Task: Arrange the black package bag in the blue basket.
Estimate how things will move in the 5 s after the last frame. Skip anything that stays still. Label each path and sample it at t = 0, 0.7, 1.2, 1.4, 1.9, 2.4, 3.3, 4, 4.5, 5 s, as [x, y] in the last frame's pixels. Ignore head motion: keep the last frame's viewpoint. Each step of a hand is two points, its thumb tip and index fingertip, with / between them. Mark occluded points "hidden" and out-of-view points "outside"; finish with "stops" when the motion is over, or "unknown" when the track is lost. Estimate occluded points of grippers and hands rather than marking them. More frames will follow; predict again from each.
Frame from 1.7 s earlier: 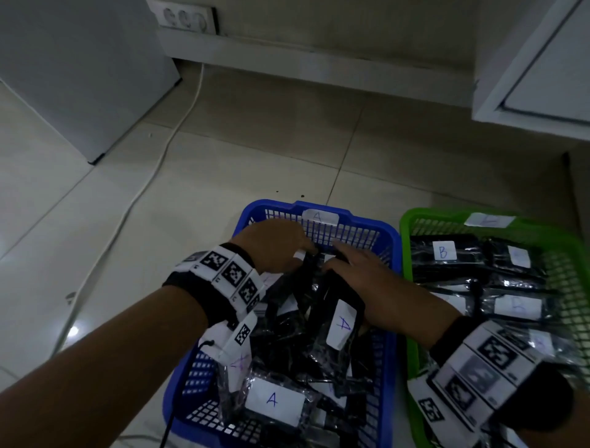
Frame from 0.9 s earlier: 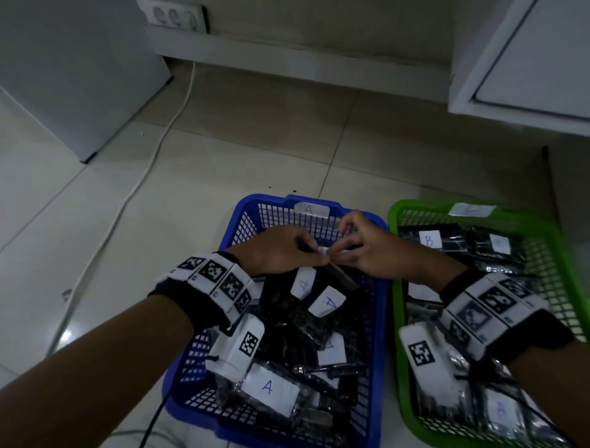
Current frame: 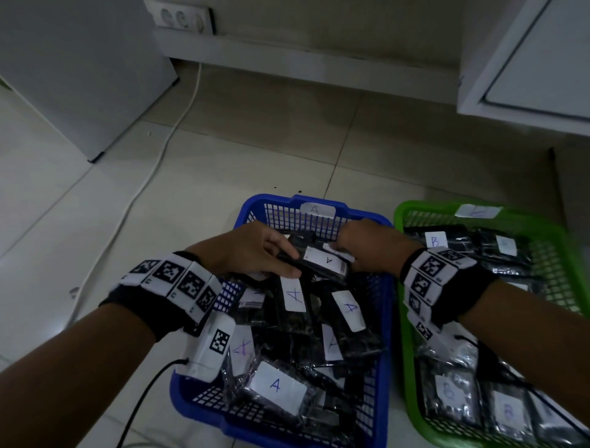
black package bag labeled A: [293, 300] [294, 289] [289, 243] [293, 250] [299, 240] [282, 242] [268, 243] [263, 245] [285, 237] [285, 237]
black package bag labeled A: [321, 260] [340, 255] [336, 239] [336, 247] [326, 246] [332, 252] hidden hidden [331, 244] [339, 248]
left hand: [300, 273]/[300, 260] [296, 253]/[307, 225] [274, 224]/[267, 213] [291, 253]/[307, 231] [290, 246]/[296, 233] [247, 229]/[251, 198] [245, 226]/[250, 196] [246, 228]/[250, 199] [285, 262]/[277, 255] [298, 301]/[280, 282]
right hand: [340, 261]/[347, 256] [322, 234]/[303, 214] [341, 240]/[352, 232] [347, 262]/[366, 248] [354, 255]/[334, 250] [306, 231]/[290, 232] [279, 254]/[272, 240] [268, 252]/[281, 238] [357, 260]/[340, 239] [329, 322]/[334, 289]

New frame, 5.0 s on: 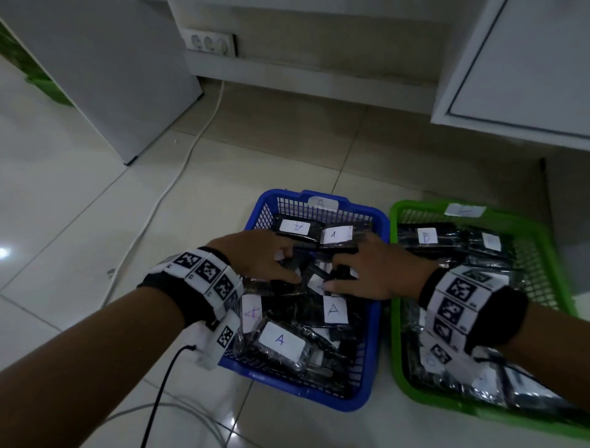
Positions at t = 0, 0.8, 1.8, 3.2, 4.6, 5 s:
black package bag labeled A: [338, 236] [330, 228] [327, 233] [341, 221] stops
black package bag labeled A: [335, 309] [335, 309] [335, 309] [335, 309] [335, 309] [336, 283]
black package bag labeled A: [345, 264] [345, 264] [345, 264] [331, 254] [328, 251] hidden
black package bag labeled A: hidden [289, 269] hidden [271, 270] [289, 265] [290, 262]
left hand: [302, 278]/[288, 265] [273, 294]/[293, 249] [321, 261]/[304, 255] [301, 269]/[303, 251] [295, 296]/[305, 244] [321, 258]/[318, 225]
right hand: [328, 294]/[334, 273] [349, 241]/[325, 215] [353, 247]/[324, 239] [343, 274]/[317, 253] [341, 255]/[340, 263] [333, 300]/[332, 271]

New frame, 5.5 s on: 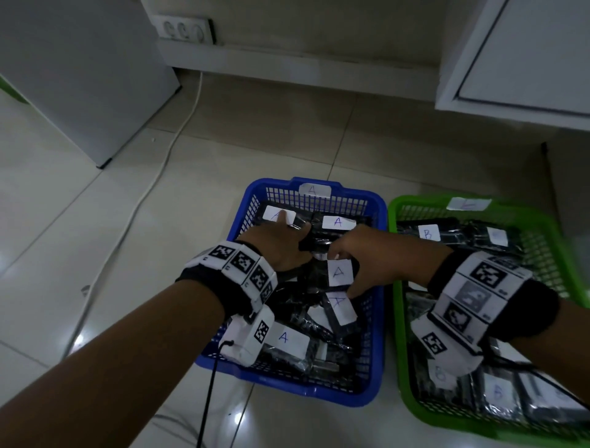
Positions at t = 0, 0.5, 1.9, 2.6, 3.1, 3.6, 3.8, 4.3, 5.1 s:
black package bag labeled A: [336, 272] [327, 219] [335, 222] stops
black package bag labeled A: [282, 266] [282, 262] [275, 271] [273, 273] [253, 235] [251, 251] [248, 245] [231, 234] [216, 234]
black package bag labeled A: [287, 341] [287, 341] [287, 341] [287, 341] [287, 341] [288, 338] [322, 334] [326, 353] [326, 353]
left hand: [313, 252]/[308, 222] [280, 294]/[285, 238] [273, 300]/[279, 241] [273, 306]/[274, 238] [262, 269]/[258, 222] [273, 273]/[243, 240] [268, 263]/[238, 238] [247, 273]/[209, 203] [234, 263]/[192, 207]
right hand: [347, 300]/[333, 267] [337, 240]/[339, 223] [321, 290]/[317, 256] [273, 225]/[282, 224] [306, 263]/[300, 253] [287, 365]/[267, 330] [298, 354]/[311, 337] [249, 281]/[261, 261] [234, 296]/[240, 255]

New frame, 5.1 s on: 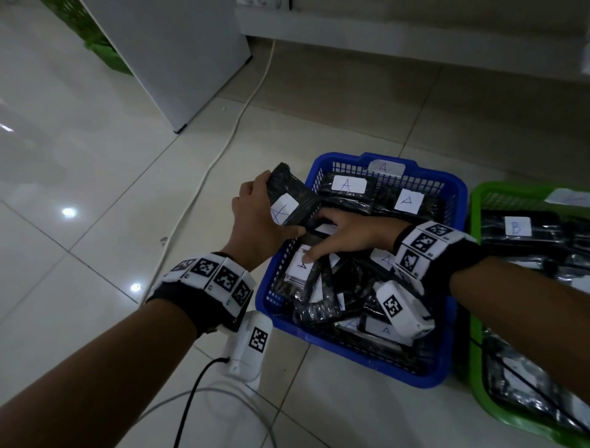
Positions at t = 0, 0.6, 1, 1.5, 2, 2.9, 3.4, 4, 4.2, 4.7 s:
black package bag labeled A: [289, 201] [278, 185] [360, 179] [351, 221] [348, 241] hidden hidden hidden hidden hidden
black package bag with pink A: [314, 296] [314, 296] [340, 296] [353, 290] [342, 278] stops
black package bag with striped A label: [301, 264] [322, 258] [384, 298] [405, 324] [406, 323] [362, 298] [339, 303] stops
left hand: [303, 231]/[268, 173] [262, 179]/[255, 154] [337, 185]/[361, 170] [345, 215]/[357, 192] [341, 253]/[360, 232] [375, 212]/[384, 214] [370, 232]/[376, 231] [414, 291]/[421, 249] [404, 291]/[413, 249] [377, 273]/[395, 252]
right hand: [304, 261]/[307, 224] [315, 260]/[316, 217] [375, 300]/[353, 244] [395, 327]/[357, 242] [393, 328]/[360, 243] [367, 278]/[353, 232] [400, 277]/[388, 230] [406, 252]/[401, 238] [406, 249]/[393, 243] [381, 253]/[376, 251]

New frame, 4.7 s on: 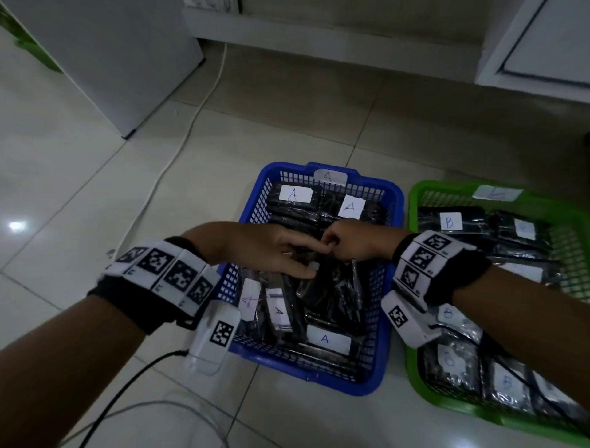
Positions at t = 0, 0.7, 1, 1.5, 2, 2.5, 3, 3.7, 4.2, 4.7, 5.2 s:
black package bag labeled A: [318, 254] [293, 225] [287, 215] [293, 222] [299, 225] [297, 210] [297, 210] [297, 210] [297, 210] hidden hidden
black package bag labeled A: hidden hidden hidden hidden hidden hidden hidden hidden hidden [363, 273] [369, 250]
left hand: [316, 275]/[336, 253] [287, 203]/[297, 217] [273, 210]/[278, 199] [277, 219]/[299, 211] [290, 219]/[304, 212] [313, 246]/[323, 249] [306, 253]/[313, 246] [307, 252]/[314, 247] [296, 236]/[307, 240] [338, 270]/[344, 251] [336, 295]/[335, 273]
right hand: [330, 253]/[327, 252] [325, 232]/[328, 230] [331, 233]/[327, 225] [331, 259]/[319, 262] [357, 240]/[345, 240] [343, 245]/[345, 238] [353, 246]/[361, 233] [354, 241]/[351, 233] [359, 239]/[360, 239] [373, 258]/[362, 248] [373, 231]/[363, 228]

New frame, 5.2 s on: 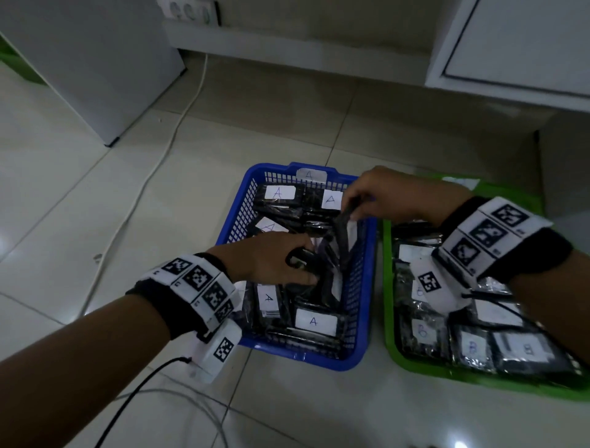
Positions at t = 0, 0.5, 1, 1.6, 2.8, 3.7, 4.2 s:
black package bag labeled A: [346, 236] [337, 217] [285, 218] [313, 232] [327, 235] [324, 238] [320, 240]
black package bag labeled A: hidden [334, 248] [333, 246] [336, 184] [347, 191] [340, 204] [282, 214]
left hand: [319, 279]/[317, 260] [327, 248]/[311, 215] [258, 216]/[264, 221] [296, 226]/[289, 239] [306, 226]/[313, 226] [303, 198]/[320, 193] [269, 192]/[275, 193]
right hand: [350, 220]/[341, 218] [329, 198]/[304, 198] [347, 271]/[328, 241] [332, 208]/[331, 179] [342, 213]/[337, 191] [336, 225]/[330, 203] [331, 251]/[330, 235]

